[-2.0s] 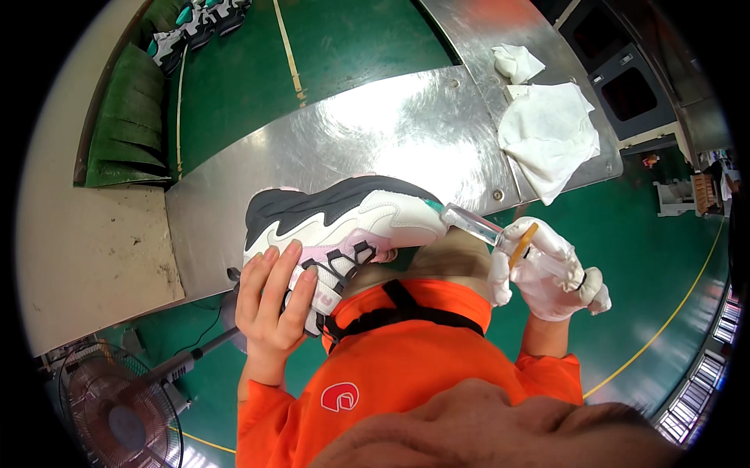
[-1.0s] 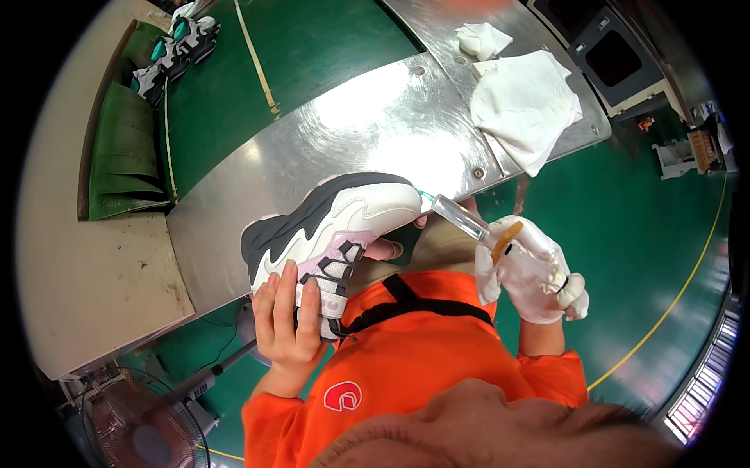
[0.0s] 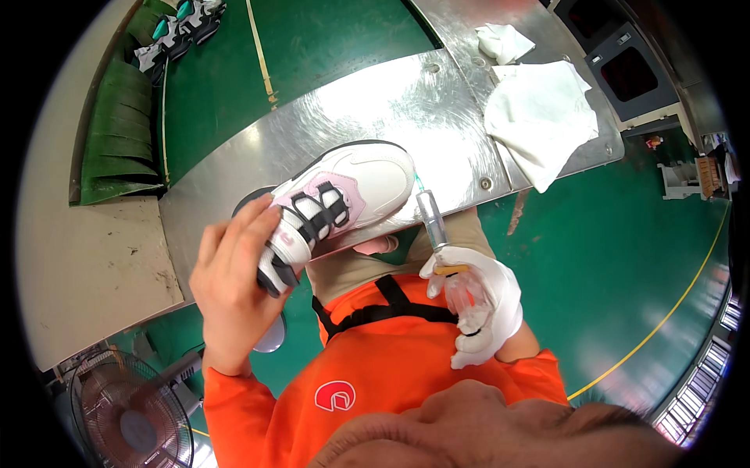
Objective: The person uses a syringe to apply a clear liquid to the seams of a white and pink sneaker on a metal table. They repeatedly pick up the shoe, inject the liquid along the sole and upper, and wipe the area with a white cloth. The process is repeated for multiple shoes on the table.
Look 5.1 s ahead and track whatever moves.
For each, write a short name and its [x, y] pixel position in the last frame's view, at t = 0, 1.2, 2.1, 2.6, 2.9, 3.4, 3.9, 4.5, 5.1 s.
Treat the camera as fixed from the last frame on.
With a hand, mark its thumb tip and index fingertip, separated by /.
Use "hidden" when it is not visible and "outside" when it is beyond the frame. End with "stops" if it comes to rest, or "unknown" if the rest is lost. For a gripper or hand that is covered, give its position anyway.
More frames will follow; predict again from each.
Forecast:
clear syringe with green tip: [443, 252] [500, 155] [516, 154] [364, 66] [332, 67] [447, 63] [504, 112] [510, 147] [521, 149]
white and pink sneaker: [334, 201] [319, 229] [312, 228] [305, 234] [305, 234] [312, 227] [318, 218] [305, 169] [278, 201]
left hand: [287, 254]/[274, 213] [275, 257]/[277, 253] [281, 264]/[286, 253] [283, 268]/[289, 261] [284, 267]/[290, 260] [284, 266]/[289, 256] [280, 259]/[288, 243] [310, 110]/[320, 75] [241, 138]/[253, 77]
right hand: [445, 354]/[431, 257] [482, 253]/[503, 144] [466, 261]/[514, 139] [363, 147]/[336, 70] [377, 157]/[323, 109] [431, 157]/[411, 68] [467, 183]/[483, 111] [452, 199]/[504, 139] [483, 201]/[514, 136]

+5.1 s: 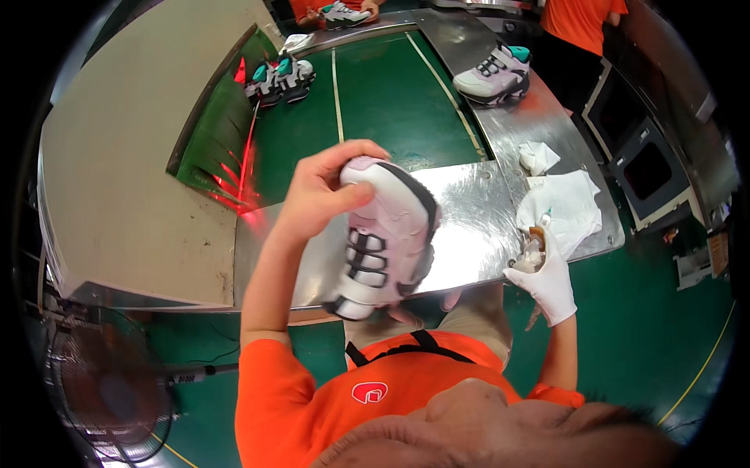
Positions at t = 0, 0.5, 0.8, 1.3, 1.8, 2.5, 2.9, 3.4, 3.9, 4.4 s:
clear syringe with green tip: [538, 238] [516, 225] [502, 217] [470, 207] [429, 194] [424, 207] [439, 220] [448, 229] [454, 233] [531, 213]
white and pink sneaker: [384, 238] [392, 245] [388, 246] [377, 236] [359, 219] [358, 222] [358, 223] [358, 223] [357, 222] [377, 197]
left hand: [379, 190]/[387, 156] [394, 195]/[402, 162] [395, 194]/[403, 161] [367, 182]/[376, 152] [313, 159]/[326, 145] [302, 163]/[317, 157] [301, 163]/[317, 159] [301, 163]/[316, 160] [301, 163]/[317, 160] [349, 128]/[355, 128]
right hand: [507, 273]/[534, 229] [588, 302]/[520, 210] [578, 277]/[508, 201] [557, 267]/[483, 202] [476, 230]/[428, 198] [471, 245]/[419, 206] [521, 272]/[446, 220] [531, 285]/[458, 231] [536, 288]/[465, 235] [505, 258]/[531, 222]

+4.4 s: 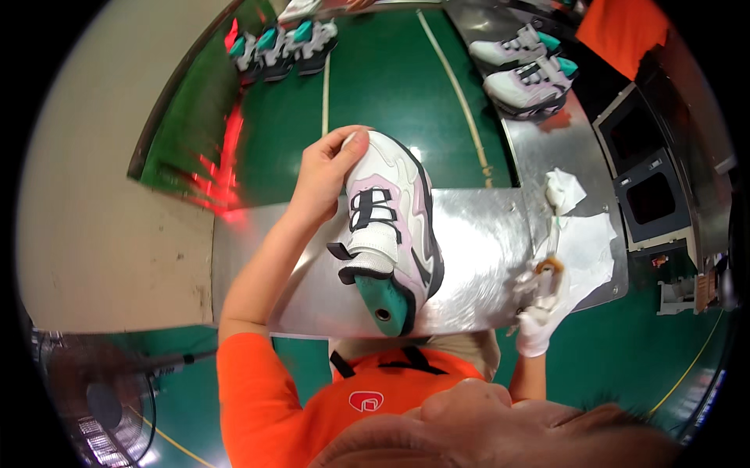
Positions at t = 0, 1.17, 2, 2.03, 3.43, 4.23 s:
clear syringe with green tip: [550, 257] [546, 289] [555, 265] [557, 267] [577, 314] [523, 330]
white and pink sneaker: [389, 228] [448, 28] hidden hidden hidden hidden
white and pink sneaker: [513, 49] [539, 54] [422, 285] [434, 296] [407, 303] [388, 306]
left hand: [362, 129]/[368, 127] [521, 74]/[510, 56] [398, 312]/[382, 271] [399, 312]/[397, 270] [359, 317]/[371, 319] [360, 337]/[365, 340]
right hand: [515, 303]/[546, 263] [497, 315]/[542, 284] [515, 284]/[559, 255] [515, 287]/[558, 257] [558, 366]/[579, 309] [576, 371]/[520, 321]

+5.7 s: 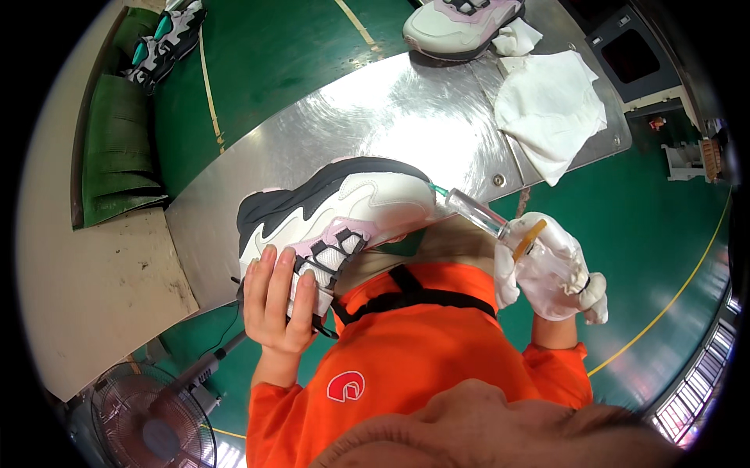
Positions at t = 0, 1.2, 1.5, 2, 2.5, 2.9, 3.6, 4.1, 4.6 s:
clear syringe with green tip: [510, 232] [470, 256] [457, 241] [437, 232] [437, 229] [477, 223] [296, 113] [367, 118] [408, 137]
white and pink sneaker: [332, 220] [308, 218] [324, 182] [357, 145] [365, 147] [322, 195] [239, 204] [271, 173] [280, 175]
left hand: [315, 275]/[305, 272] [300, 263]/[298, 235] [301, 233]/[283, 189] [304, 205]/[280, 145] [377, 125]/[375, 105] [401, 158]/[399, 123] [203, 135]/[219, 101] [207, 130]/[226, 110] [208, 131]/[227, 113]
right hand: [590, 300]/[502, 218] [473, 383]/[463, 258] [450, 346]/[444, 246] [433, 319]/[427, 243] [433, 315]/[432, 236] [505, 335]/[465, 229] [428, 169]/[337, 99] [446, 161]/[375, 114] [540, 182]/[435, 121]

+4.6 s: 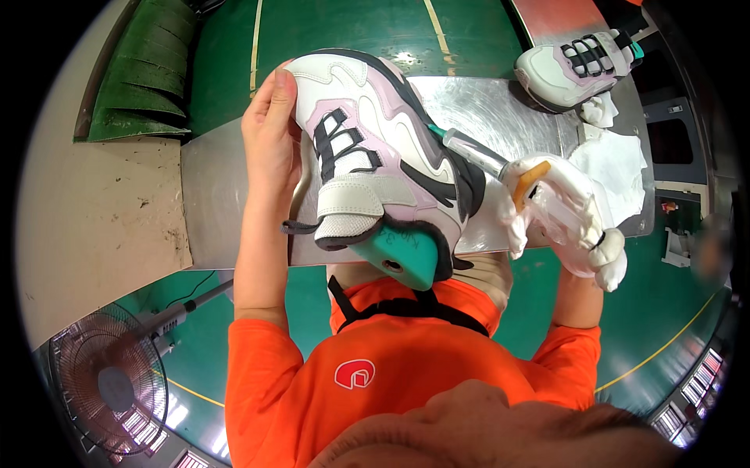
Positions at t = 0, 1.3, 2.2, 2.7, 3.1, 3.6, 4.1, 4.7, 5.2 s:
clear syringe with green tip: [506, 172] [576, 209] [598, 215] [592, 218] [589, 203] [499, 197] [485, 194] [499, 197] [516, 215]
white and pink sneaker: [377, 161] outside outside outside hidden hidden hidden hidden hidden
white and pink sneaker: [577, 70] [577, 70] [434, 114] [363, 212] [359, 207] [360, 199] [355, 197] [362, 198] [361, 197]
left hand: [281, 74]/[304, 62] outside [345, 117]/[408, 74] [321, 264]/[331, 261] [311, 260]/[328, 252] [325, 257]/[336, 240] [329, 255]/[338, 240] [330, 252]/[343, 236] [322, 255]/[330, 237]
right hand: [603, 259]/[533, 167] [507, 232]/[550, 208] [556, 248]/[599, 195] [562, 272]/[590, 206] [563, 260]/[589, 197] [607, 289]/[507, 182] [595, 273]/[489, 188] [617, 300]/[545, 198] [605, 303]/[520, 206]

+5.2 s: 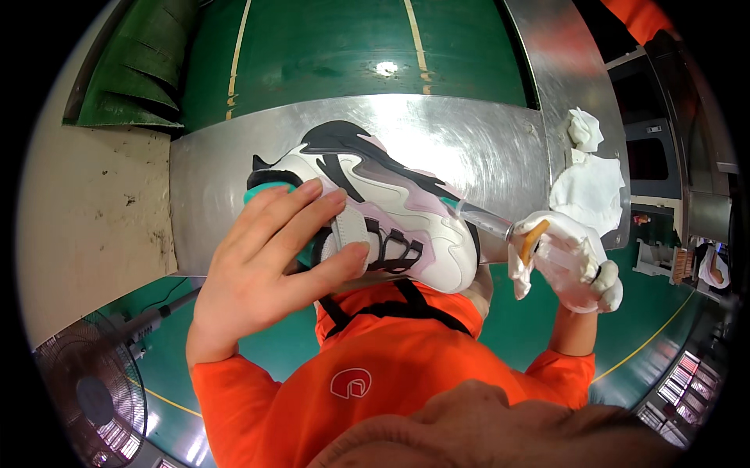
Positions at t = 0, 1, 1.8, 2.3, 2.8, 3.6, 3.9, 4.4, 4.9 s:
clear syringe with green tip: [516, 233] [528, 272] [520, 302] [487, 303] [459, 287] [532, 199] [442, 152] [415, 149] [478, 121]
white and pink sneaker: [369, 208] [353, 230] [343, 227] [362, 212] [369, 192] [359, 211] [374, 206] stops
left hand: [333, 266]/[348, 248] [314, 299]/[342, 285] [317, 313]/[346, 301] [329, 301]/[349, 272] [345, 237]/[358, 177] [320, 267]/[332, 266] [321, 261]/[343, 260] [324, 259]/[353, 257] [326, 253]/[350, 246]
right hand: [592, 309]/[519, 224] [578, 336]/[516, 258] [559, 377]/[507, 289] [475, 394]/[477, 301] [436, 360]/[455, 294] [513, 298]/[531, 186] [439, 274]/[439, 144] [426, 264]/[408, 151] [493, 209]/[472, 102]

